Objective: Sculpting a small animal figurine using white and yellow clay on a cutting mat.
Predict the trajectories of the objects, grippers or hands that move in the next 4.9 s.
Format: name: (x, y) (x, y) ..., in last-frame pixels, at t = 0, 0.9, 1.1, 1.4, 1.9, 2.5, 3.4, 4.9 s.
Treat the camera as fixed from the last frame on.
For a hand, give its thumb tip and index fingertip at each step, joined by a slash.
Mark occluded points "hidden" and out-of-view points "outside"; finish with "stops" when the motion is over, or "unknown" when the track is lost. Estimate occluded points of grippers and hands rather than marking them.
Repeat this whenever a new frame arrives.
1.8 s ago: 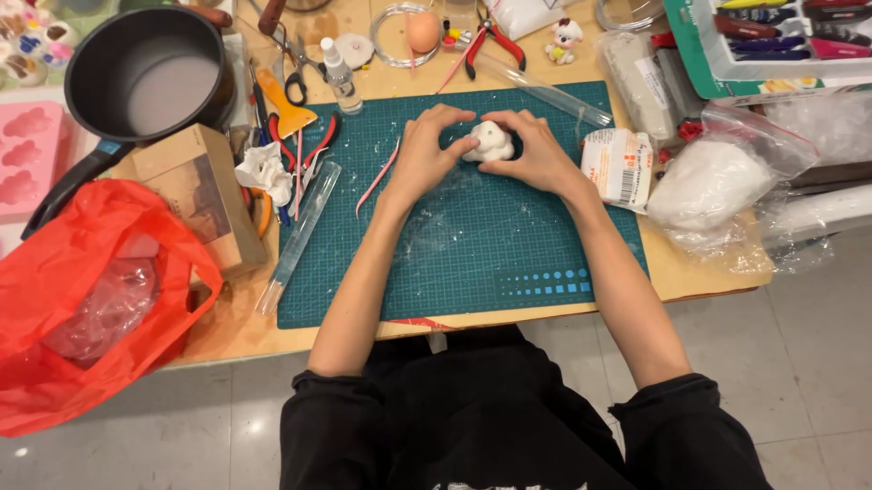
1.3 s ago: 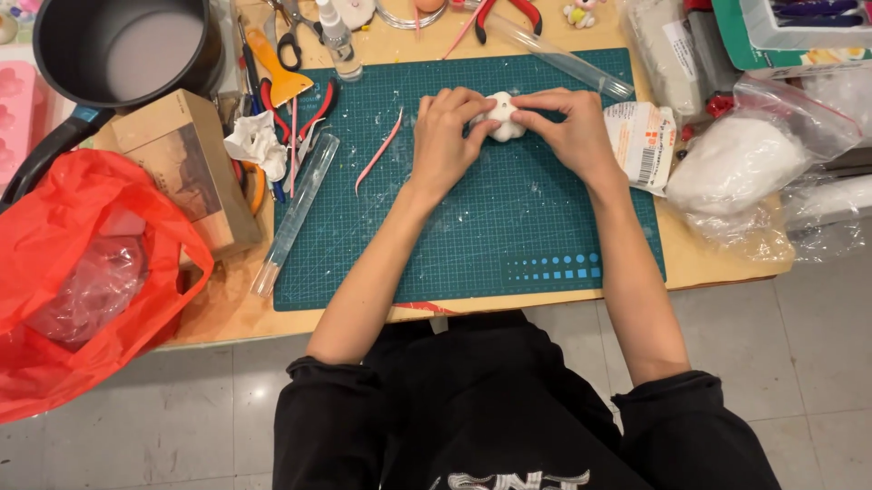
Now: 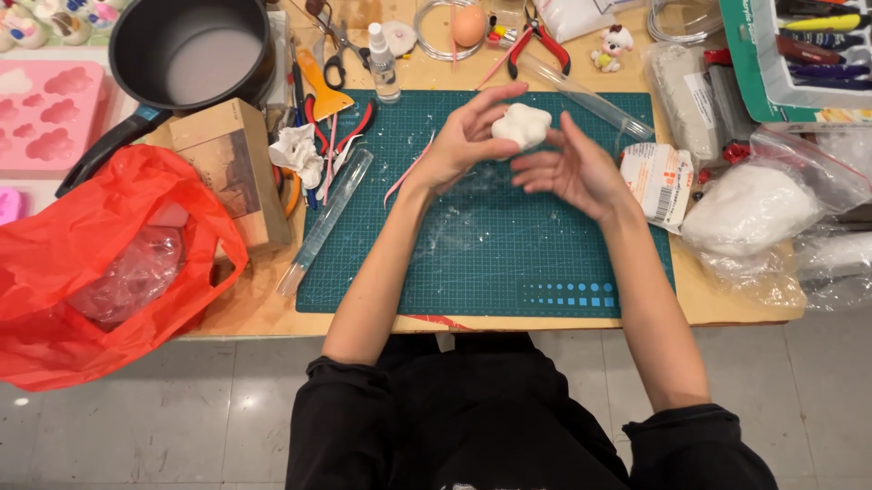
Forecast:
white clay figurine: (522, 127) (541, 121) (541, 121) (529, 128) (544, 117) (549, 116) (542, 123) (542, 126)
left hand: (517, 149)/(522, 86) (525, 137)/(521, 115) (523, 136)/(520, 114) (507, 123)/(508, 106) (535, 143)/(525, 123) (518, 123)/(513, 113) (508, 101)/(504, 97) (513, 112)/(509, 107)
right hand: (570, 114)/(523, 138) (574, 112)/(530, 102) (575, 115)/(531, 99) (553, 127)/(530, 110) (580, 109)/(532, 112) (584, 108)/(531, 106) (576, 108)/(519, 111) (575, 110)/(521, 116)

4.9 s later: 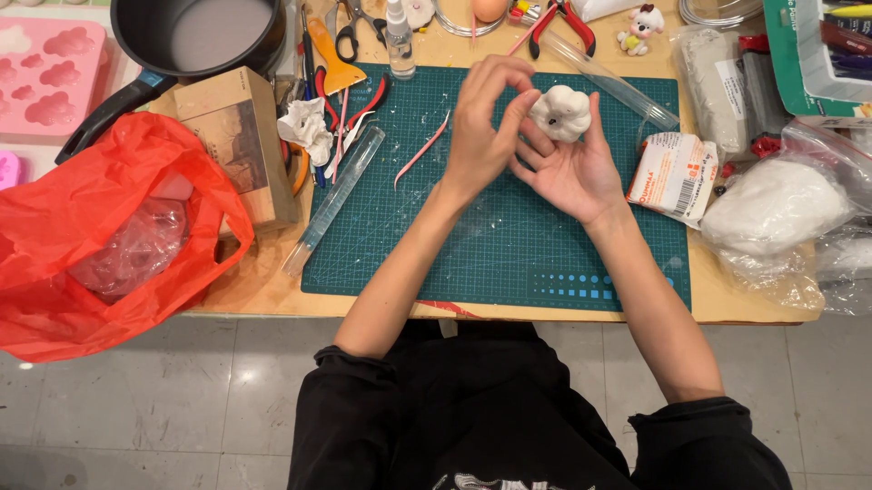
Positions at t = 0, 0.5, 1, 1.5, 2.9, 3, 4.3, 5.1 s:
white clay figurine: (561, 113) (571, 109) (570, 110) (571, 109) (597, 92) (595, 94) (565, 115) (562, 117)
small clear spray bottle: (399, 41) (399, 41) (399, 41) (399, 41) (399, 41) (399, 41) (501, 108) (468, 109)
left hand: (534, 98)/(529, 92) (556, 121)/(558, 108) (558, 120)/(559, 107) (556, 120)/(557, 107) (531, 149)/(538, 163) (506, 139)/(514, 139) (515, 129)/(526, 61) (463, 69)/(473, 46)
right hand: (599, 97)/(540, 102) (601, 98)/(555, 98) (601, 99)/(553, 100) (602, 99)/(551, 98) (622, 86)/(601, 74) (647, 81)/(599, 72) (596, 85)/(549, 94) (596, 80)/(549, 89)

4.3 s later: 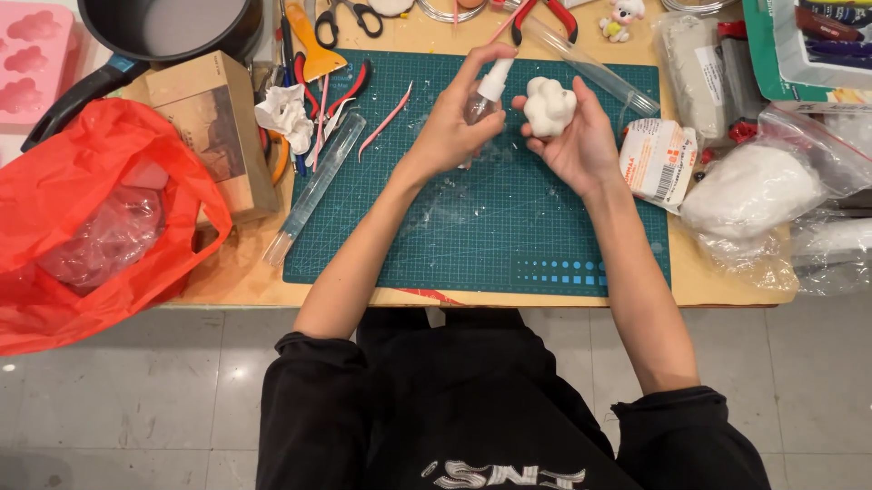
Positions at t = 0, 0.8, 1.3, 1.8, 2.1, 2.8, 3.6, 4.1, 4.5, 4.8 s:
small clear spray bottle: (485, 98) (452, 99) (497, 124) (499, 120) (504, 119) (467, 81) (381, 50) stops
left hand: (499, 119)/(510, 51) (447, 58)/(457, 35) (513, 136)/(530, 93) (512, 133)/(529, 88) (518, 125)/(528, 84) (481, 81)/(478, 35) (555, 108)/(502, 28) (554, 115)/(530, 50) (546, 111)/(528, 57) (539, 109)/(515, 54)
right hand: (579, 77)/(533, 85) (579, 71)/(533, 80) (593, 73)/(540, 108) (588, 72)/(534, 102) (582, 76)/(538, 86) (586, 75)/(535, 73) stops

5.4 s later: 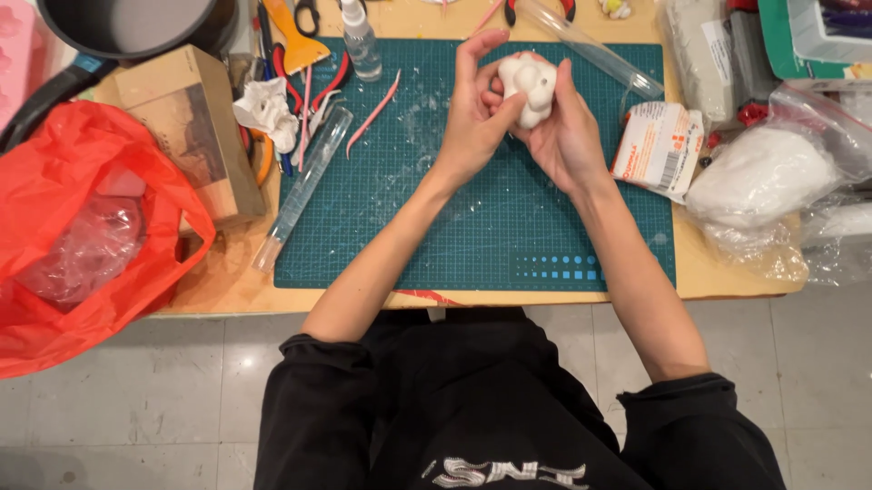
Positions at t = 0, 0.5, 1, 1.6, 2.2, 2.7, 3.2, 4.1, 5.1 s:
left hand: (527, 99)/(501, 30) (527, 113)/(510, 42) (523, 113)/(505, 38) (521, 108)/(504, 35) (520, 104)/(502, 31) (525, 118)/(513, 39) (527, 119)/(515, 38) (536, 119)/(522, 41) (539, 106)/(523, 42)

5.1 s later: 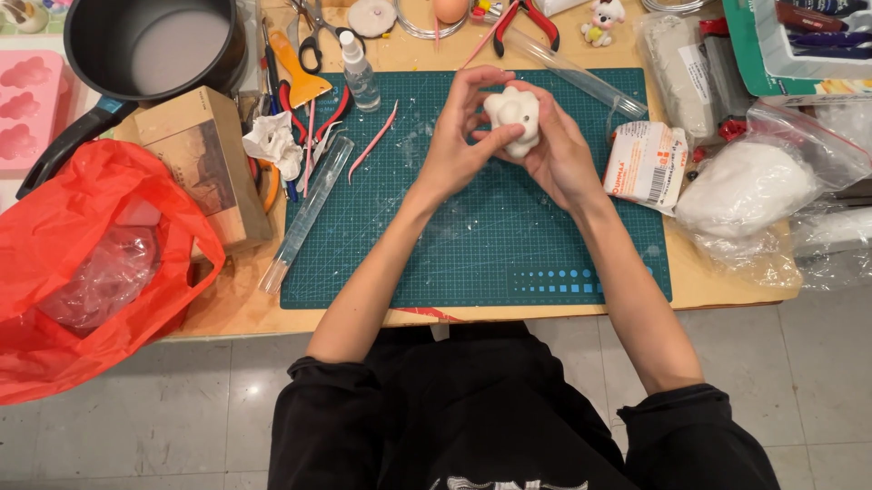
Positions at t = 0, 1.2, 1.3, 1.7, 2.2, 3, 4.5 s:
left hand: (520, 131)/(501, 76) (501, 126)/(498, 82) (506, 126)/(503, 82) (523, 146)/(513, 86) (526, 143)/(500, 67) (491, 123)/(501, 99) (488, 117)/(498, 83)
right hand: (550, 97)/(510, 84) (534, 112)/(501, 85) (539, 107)/(501, 90) (549, 98)/(500, 95) (560, 92)/(508, 88) (554, 92)/(513, 106) (532, 111)/(520, 93)

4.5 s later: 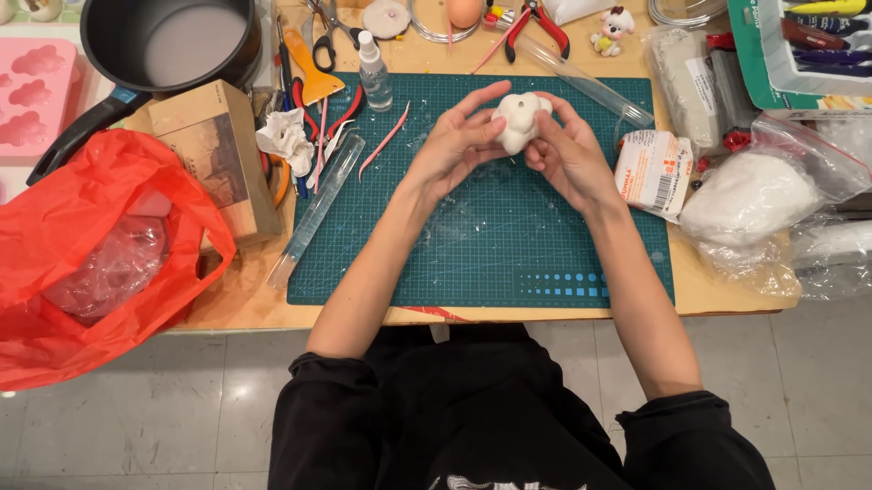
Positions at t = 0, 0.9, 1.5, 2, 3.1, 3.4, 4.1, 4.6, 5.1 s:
white clay figurine: (520, 121) (516, 114) (526, 117) (525, 121) (527, 126) (526, 129) (530, 147) (517, 132) (512, 142)
left hand: (500, 120)/(510, 86) (495, 108)/(508, 84) (514, 122)/(517, 93) (519, 126)/(517, 98) (516, 134)/(517, 107) (514, 134)/(513, 110) (509, 136)/(513, 128) (502, 119)/(509, 98) (505, 127)/(503, 122)
right hand: (543, 115)/(531, 97) (564, 105)/(519, 100) (562, 102)/(518, 97) (560, 105)/(527, 94) (561, 103)/(525, 103) (557, 106)/(526, 106) (552, 110)/(519, 125) (548, 109)/(515, 98) (530, 119)/(506, 106)

